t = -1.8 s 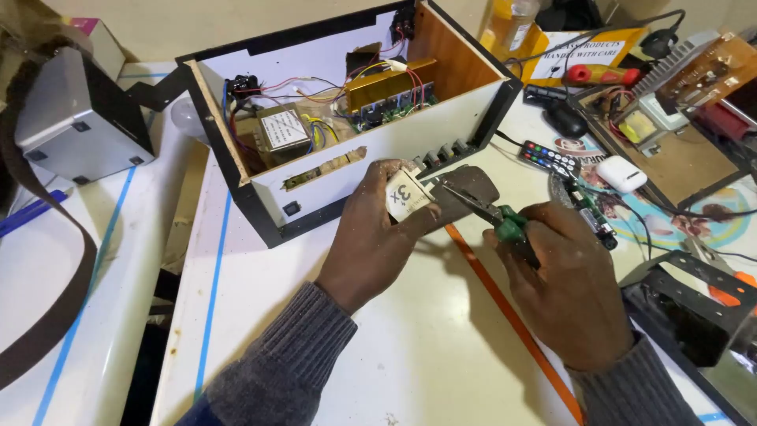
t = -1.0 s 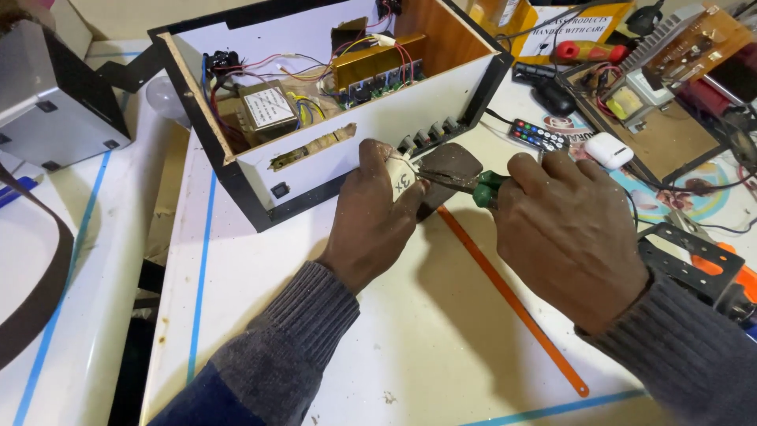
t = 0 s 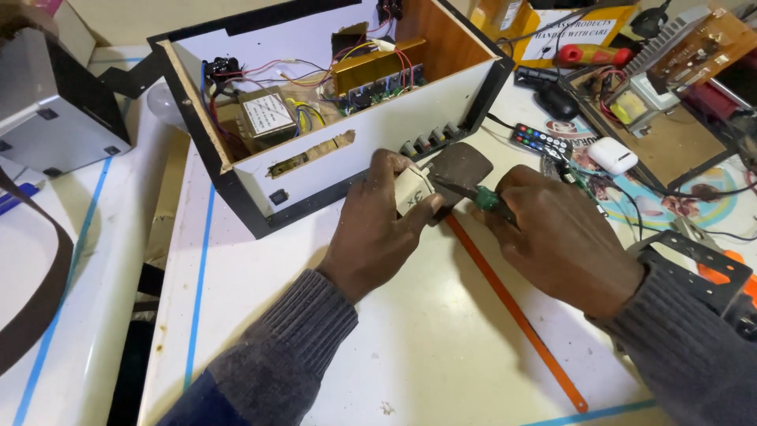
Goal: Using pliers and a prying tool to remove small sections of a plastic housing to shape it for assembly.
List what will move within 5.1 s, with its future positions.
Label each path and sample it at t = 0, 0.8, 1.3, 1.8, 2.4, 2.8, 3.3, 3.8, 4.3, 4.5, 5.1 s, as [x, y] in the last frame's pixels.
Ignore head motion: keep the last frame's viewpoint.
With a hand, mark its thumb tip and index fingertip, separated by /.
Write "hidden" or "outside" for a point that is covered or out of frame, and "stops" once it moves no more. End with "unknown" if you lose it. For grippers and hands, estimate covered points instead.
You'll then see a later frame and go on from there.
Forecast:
white plastic USB charger housing: [413, 191] [414, 183] [417, 183] [419, 185] [416, 186] [416, 188] [418, 183] [399, 188] [399, 220] [397, 224] [402, 230]
green-handled needle-nose pliers: [485, 198] [496, 193] [490, 212] [496, 210] [488, 204] [491, 219] [488, 225] [465, 243] [483, 247] [483, 248] [493, 251]
left hand: [438, 196]/[408, 174] [424, 193]/[412, 174] [428, 191]/[408, 177] [429, 194]/[413, 173] [427, 198]/[412, 177] [428, 193]/[419, 170] [440, 182]/[418, 164] [363, 129]/[354, 201] [392, 155]/[368, 208] [398, 169]/[366, 200] [419, 196]/[421, 207]
right hand: [488, 218]/[523, 235] [527, 203]/[546, 220] [481, 225]/[544, 248] [491, 223]/[546, 248] [475, 224]/[521, 230] [457, 229]/[527, 257] [464, 235]/[529, 262] [443, 260]/[471, 268] [466, 259]/[492, 268] [468, 260]/[468, 260] [467, 268]/[500, 279]

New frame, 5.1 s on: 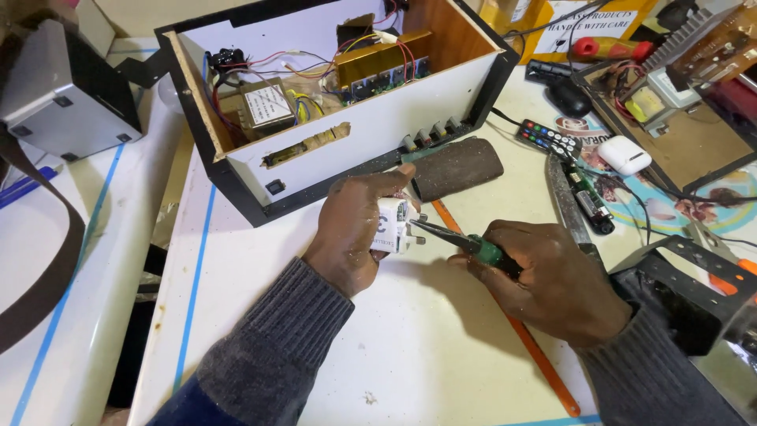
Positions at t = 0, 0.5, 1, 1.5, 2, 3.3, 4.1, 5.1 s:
white plastic USB charger housing: [392, 225] [400, 233] [385, 210] [377, 194] [381, 194] [373, 195] [376, 194] [392, 204]
green-handled needle-nose pliers: [484, 250] [486, 257] [493, 230] [478, 226] [468, 231] [452, 239] [456, 256] [508, 226]
small white plastic fragment: hidden hidden [446, 168] [413, 262] stops
left hand: [410, 191]/[411, 202] [431, 173]/[434, 178] [382, 130]/[392, 173] [347, 126]/[389, 166] [380, 143]/[374, 169] [360, 161]/[345, 194] [369, 153]/[384, 149] [402, 136]/[401, 171]
right hand: [456, 266]/[490, 278] [455, 273]/[506, 290] [459, 246]/[470, 271] [468, 242]/[487, 238] [457, 244]/[490, 257] [427, 253]/[473, 259] [427, 266]/[471, 322] [491, 242]/[501, 229]

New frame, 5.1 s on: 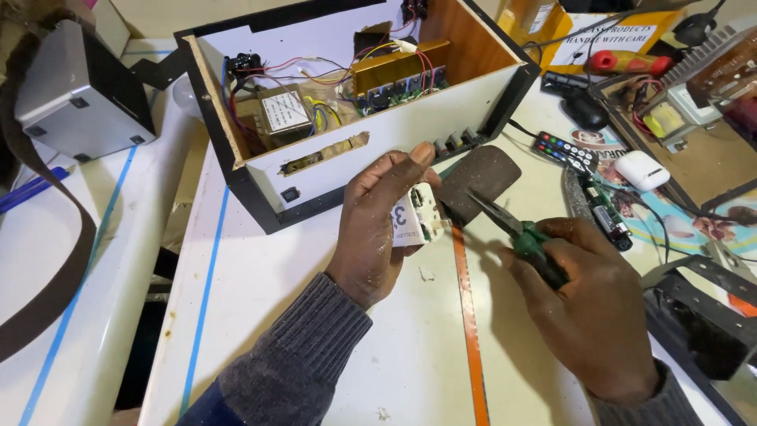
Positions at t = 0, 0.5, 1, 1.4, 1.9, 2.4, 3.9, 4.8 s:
white plastic USB charger housing: [414, 217] [420, 204] [438, 194] [447, 200] [428, 187] [437, 191] [447, 210] [473, 236]
red and yellow screwdriver: [619, 62] [619, 62] [619, 62] [619, 62] [619, 62] [618, 58] hidden [491, 318]
left hand: [427, 149]/[423, 183] [393, 133]/[427, 178] [474, 224]/[449, 166] [459, 214]/[465, 187] [449, 195]/[457, 172] [472, 206]/[474, 175] [478, 215]/[486, 190] [516, 223]/[524, 205]
right hand: [510, 256]/[520, 243] [523, 265]/[537, 237] [649, 353]/[639, 336] [596, 353]/[620, 313] [662, 348]/[630, 316] [699, 56]/[671, 62] unknown

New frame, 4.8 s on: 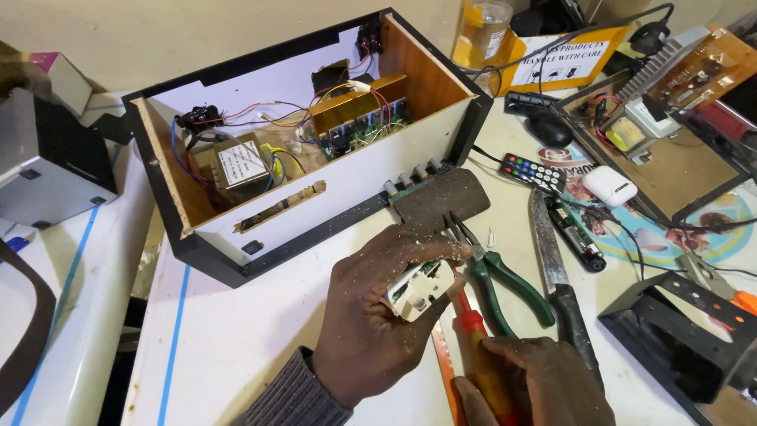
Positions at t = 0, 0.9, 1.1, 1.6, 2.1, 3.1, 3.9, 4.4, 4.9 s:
white plastic USB charger housing: [420, 290] [428, 305] [427, 306] [428, 308] [431, 319] [418, 301] [409, 265] [408, 280] [413, 294]
left hand: [462, 273]/[468, 255] [428, 303]/[472, 257] [454, 295]/[469, 257] [436, 309]/[464, 267] [463, 301]/[460, 271] [443, 301]/[441, 256] [455, 262]/[444, 251] [359, 204]/[455, 273] [364, 205]/[467, 293]
right hand: [461, 383]/[477, 338] [459, 387]/[482, 342] [456, 384]/[482, 343] [462, 381]/[480, 344] [464, 381]/[482, 341] [471, 370]/[489, 333] [474, 362]/[494, 334] stops

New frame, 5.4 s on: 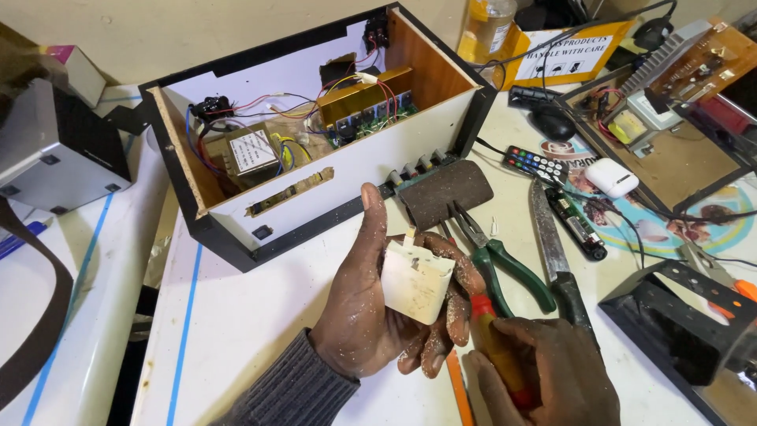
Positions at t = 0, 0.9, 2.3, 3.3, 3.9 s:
white plastic USB charger housing: [416, 282] [425, 292] [413, 268] [451, 256] [424, 248]
left hand: [371, 188]/[473, 293] [381, 191]/[491, 313] [412, 295]/[430, 237] [422, 290]/[446, 231] [413, 248]/[420, 207]
right hand: [479, 350]/[501, 320] [480, 351]/[500, 320] [492, 339]/[503, 333] [468, 284]/[480, 235] [456, 289]/[454, 253]

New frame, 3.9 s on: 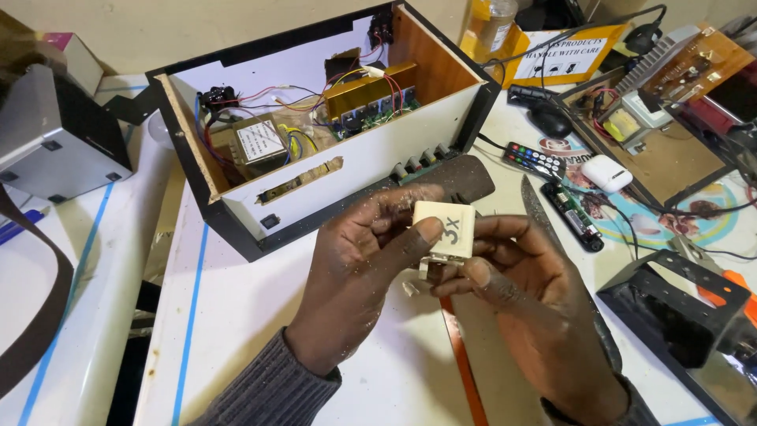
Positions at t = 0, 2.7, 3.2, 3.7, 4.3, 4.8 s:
white plastic USB charger housing: [442, 232] [410, 226] [425, 231] [395, 235] stops
orange hacksaw blade: [462, 357] [462, 357] [462, 357] [476, 330] [536, 344] [468, 273]
left hand: [435, 229]/[438, 192] [401, 209]/[409, 191] [431, 242]/[415, 203] [409, 259]/[393, 234] [411, 258]/[394, 212] [411, 244]/[398, 234]

